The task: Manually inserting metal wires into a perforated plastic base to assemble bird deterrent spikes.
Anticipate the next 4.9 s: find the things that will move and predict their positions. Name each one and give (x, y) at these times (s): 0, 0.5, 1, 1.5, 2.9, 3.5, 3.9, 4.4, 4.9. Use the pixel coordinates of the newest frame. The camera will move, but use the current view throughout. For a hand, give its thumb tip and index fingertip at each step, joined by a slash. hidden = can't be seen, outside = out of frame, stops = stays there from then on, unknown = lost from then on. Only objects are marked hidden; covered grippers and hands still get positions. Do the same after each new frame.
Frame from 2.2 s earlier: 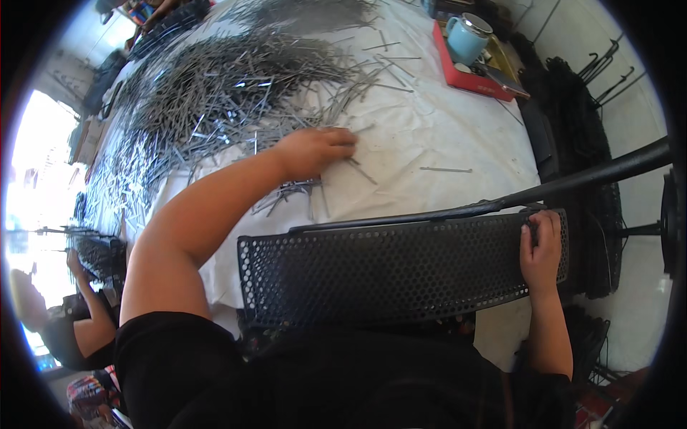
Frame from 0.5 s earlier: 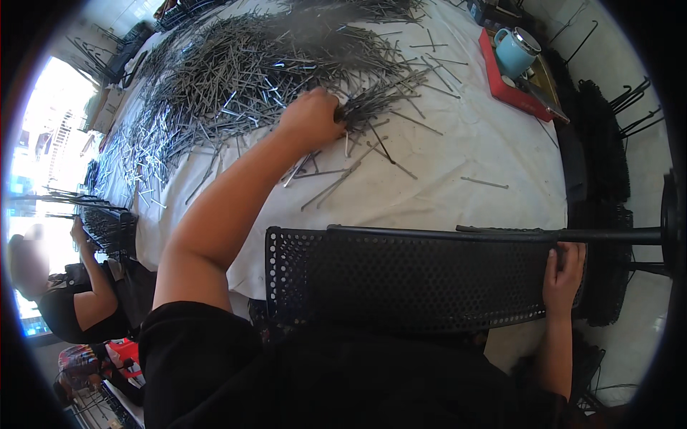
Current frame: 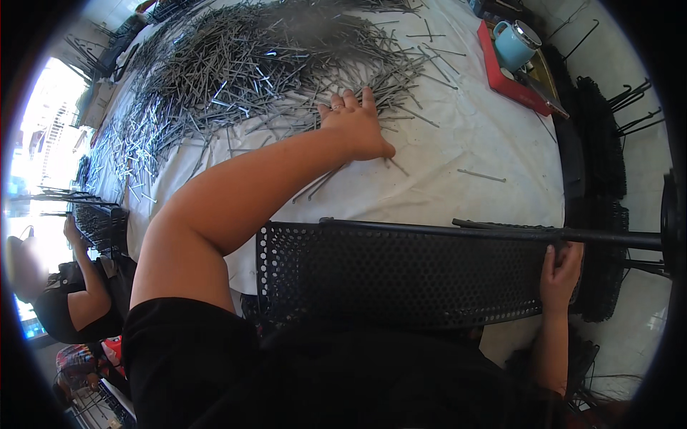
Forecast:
black perforated rack with hanging hook: (413, 275) (414, 275) (415, 275) (416, 277) (425, 239) (436, 233) stops
bundle of grey metal wires: hidden (343, 103) (341, 107) (327, 94) (206, 107) (178, 235) (321, 386) (343, 363) (337, 367)
left hand: (388, 149)/(359, 87) (307, 113)/(316, 91) (311, 113)/(318, 105) (303, 108)/(301, 101) (220, 93)/(220, 97) (186, 212)/(199, 231) (335, 393)/(339, 384) (355, 377)/(369, 362) (341, 379)/(365, 361)
right hand: (553, 246)/(564, 236) (553, 249)/(560, 236) (554, 249)/(563, 235) (555, 249)/(566, 236) (553, 238)/(561, 229) (390, 335)/(390, 309) (371, 420)/(316, 342) (344, 375)/(318, 316) (373, 333)/(350, 344)

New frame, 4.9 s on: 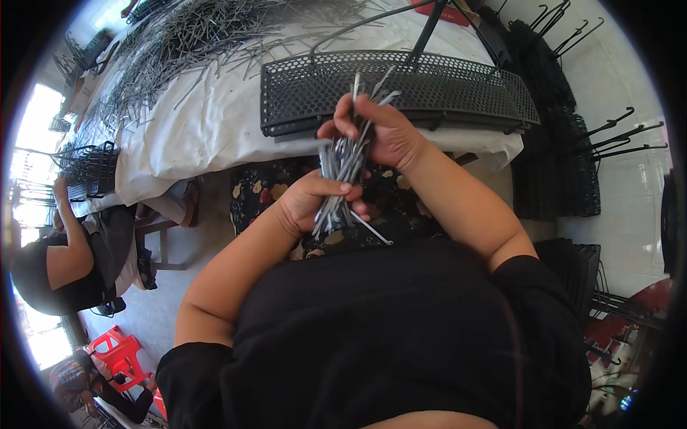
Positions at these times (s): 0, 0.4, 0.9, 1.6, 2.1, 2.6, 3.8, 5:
bundle of grey metal wires: (343, 166) (321, 168) (261, 171) (258, 160) (311, 162) (309, 145) (322, 208) (253, 159)
left hand: (351, 186)/(370, 176) (336, 161)/(332, 174) (267, 151)/(270, 165) (250, 121)/(255, 133) (327, 157)/(314, 140) (319, 140)/(324, 131) (335, 200)/(335, 176) (274, 161)/(271, 164)
right hand: (367, 84)/(351, 107) (431, 30)/(426, 47) (343, 166)/(343, 163) (312, 185)/(297, 166) (316, 129)/(309, 131) (279, 130)/(294, 87) (295, 183)/(295, 173) (321, 116)/(323, 100)

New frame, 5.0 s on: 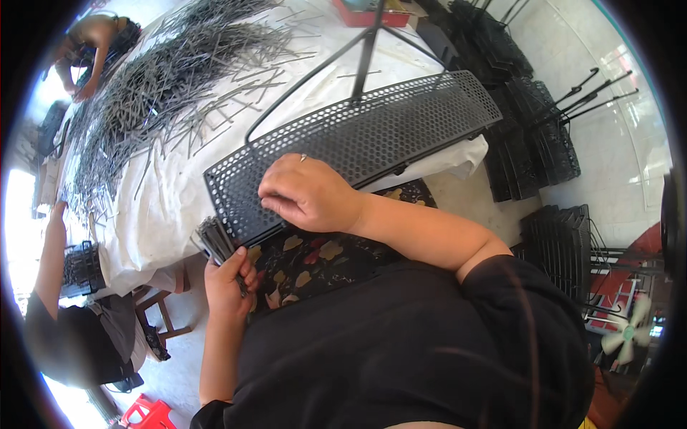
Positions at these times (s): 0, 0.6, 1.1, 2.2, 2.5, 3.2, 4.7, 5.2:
bundle of grey metal wires: (220, 249) (146, 218) (196, 263) (213, 259) (212, 255) (215, 251) stops
left hand: (239, 245)/(237, 248) (142, 202)/(143, 186) (215, 261)/(217, 262) (232, 261)/(232, 254) (232, 260)/(232, 254) (235, 251)/(237, 247) (234, 251)/(237, 246) (240, 254)/(243, 244)
right hand: (268, 201)/(264, 187) (153, 146)/(150, 173) (201, 227)/(195, 224) (202, 155)/(190, 142) (206, 164)/(204, 158) (212, 155)/(206, 144) (223, 199)/(226, 189) (230, 232)/(229, 225)

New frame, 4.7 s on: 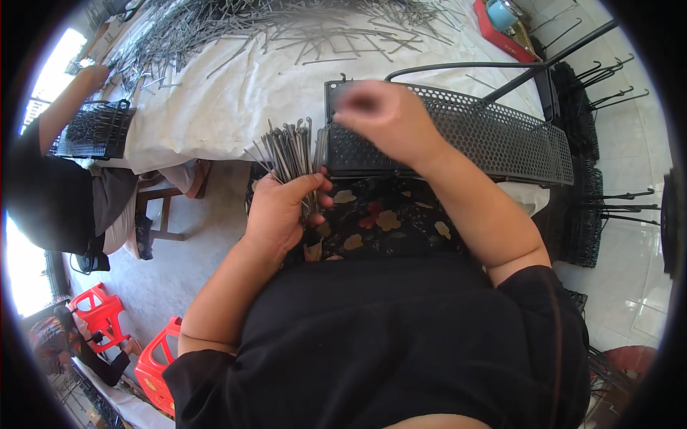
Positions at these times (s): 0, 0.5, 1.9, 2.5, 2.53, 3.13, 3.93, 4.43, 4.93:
bundle of grey metal wires: (293, 161) (300, 165) (306, 168) (320, 167) (322, 167) (335, 176) stops
left hand: (319, 174)/(321, 170) (327, 179)/(331, 172) (327, 182)/(328, 179) (349, 182)/(349, 170) (350, 183)/(350, 171) (357, 191)/(355, 190) stops
right hand: (342, 116)/(345, 109) (333, 151)/(329, 145) (370, 76)/(374, 70) (347, 155)/(341, 134) (350, 153)/(344, 135) (417, 61)/(414, 55) (420, 59)/(411, 53) (401, 58)/(394, 52) (392, 53)/(393, 51)

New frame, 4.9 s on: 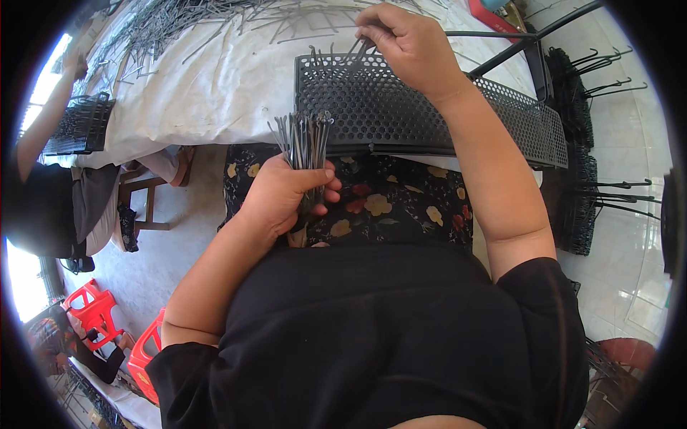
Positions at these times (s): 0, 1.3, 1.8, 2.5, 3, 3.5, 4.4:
bundle of grey metal wires: (307, 153) (309, 153) (308, 152) (308, 153) (305, 153) (312, 159) (345, 149)
left hand: (331, 172)/(329, 169) (333, 172)/(331, 170) (331, 173)/(329, 171) (330, 173)/(329, 172) (330, 173)/(328, 171) (337, 178)/(339, 170) (363, 176)/(366, 169)
right hand: (365, 23)/(367, 22) (351, 42)/(347, 35) (337, 45)/(329, 34) (354, 39)/(342, 24) (353, 33)/(347, 21) (368, 68)/(364, 55) (384, 105)/(393, 71)

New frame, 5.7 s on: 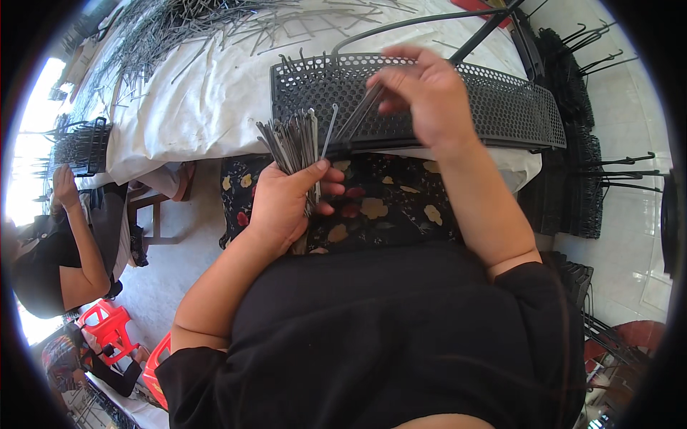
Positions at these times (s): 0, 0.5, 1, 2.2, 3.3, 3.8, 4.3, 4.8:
bundle of grey metal wires: (297, 153) (301, 155) (301, 155) (299, 154) (310, 145) (314, 152) (318, 151) (322, 154)
left hand: (325, 161)/(329, 160) (326, 164)/(329, 167) (326, 162)/(329, 168) (324, 164)/(329, 170) (337, 159)/(340, 154) (337, 168)/(340, 166) (339, 165)/(342, 164) (344, 168)/(346, 168)
right hand: (390, 68)/(385, 61) (411, 25)/(415, 21) (355, 43)/(356, 37) (376, 49)/(376, 39) (370, 92)/(373, 79) (386, 51)/(389, 42) (429, 34)/(428, 31) (423, 36)/(420, 34)

